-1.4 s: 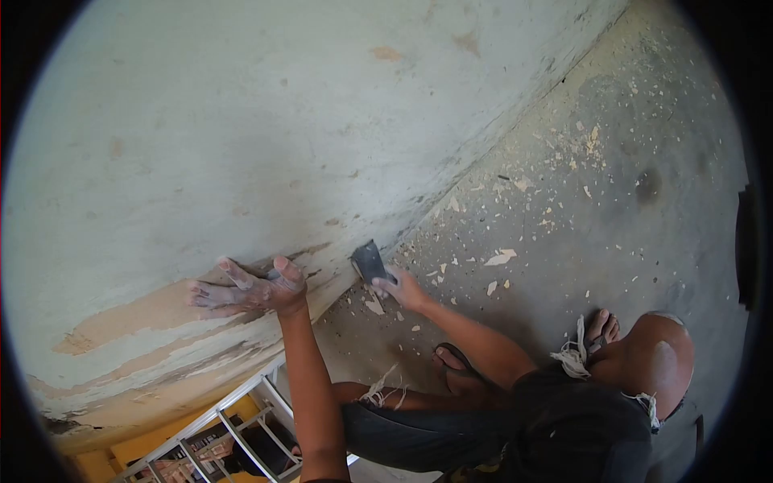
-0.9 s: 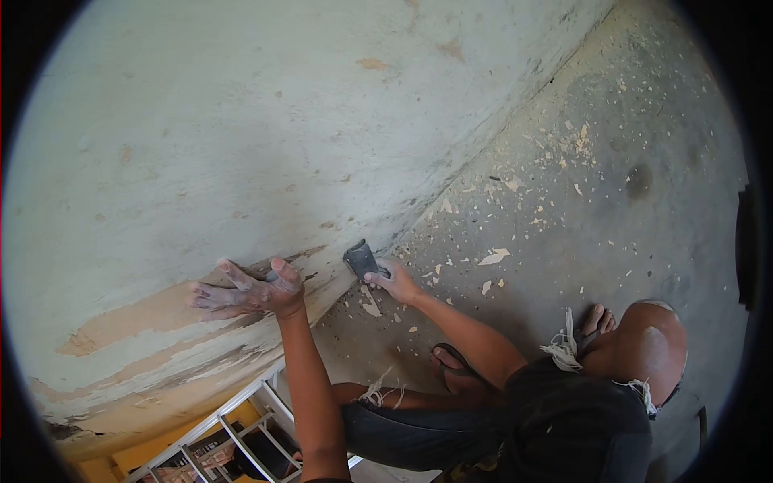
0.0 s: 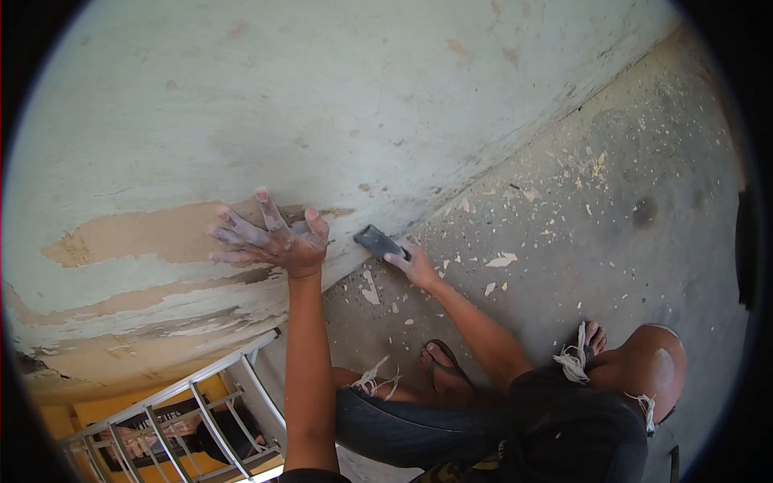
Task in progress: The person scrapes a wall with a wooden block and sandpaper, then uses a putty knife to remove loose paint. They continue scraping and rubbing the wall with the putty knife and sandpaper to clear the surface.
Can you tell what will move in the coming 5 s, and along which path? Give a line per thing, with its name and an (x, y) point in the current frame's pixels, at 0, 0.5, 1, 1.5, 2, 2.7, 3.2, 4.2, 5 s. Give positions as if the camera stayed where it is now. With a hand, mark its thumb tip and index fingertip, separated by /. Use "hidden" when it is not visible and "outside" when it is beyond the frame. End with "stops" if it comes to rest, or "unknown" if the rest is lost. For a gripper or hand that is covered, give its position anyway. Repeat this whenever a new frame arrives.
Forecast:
dark folded sandpaper: (379, 244) (378, 237) (381, 248) (374, 233) (385, 248) (387, 249) (382, 236) (385, 240) (393, 225)
right hand: (386, 257)/(391, 249) (385, 248)/(390, 243) (386, 259)/(388, 253) (380, 248)/(380, 243) (388, 263)/(388, 263) (389, 261)/(388, 264) (385, 252)/(382, 252) (382, 265)/(379, 261) (389, 245)/(382, 241)

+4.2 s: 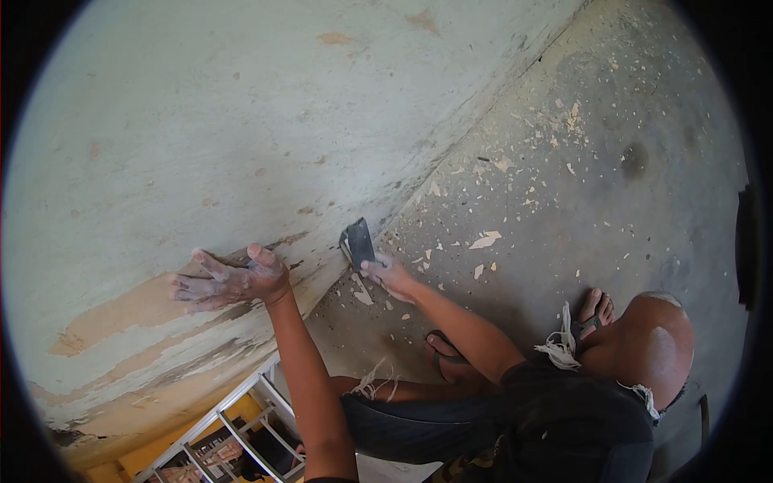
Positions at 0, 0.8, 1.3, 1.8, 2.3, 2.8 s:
dark folded sandpaper: (359, 244) (361, 229) (359, 249) (362, 227) (355, 241) (355, 230)
right hand: (361, 271)/(358, 266) (361, 251)/(354, 247) (366, 265)/(360, 261) (361, 251)/(355, 250) (358, 259)/(354, 260) (354, 253)/(348, 251)

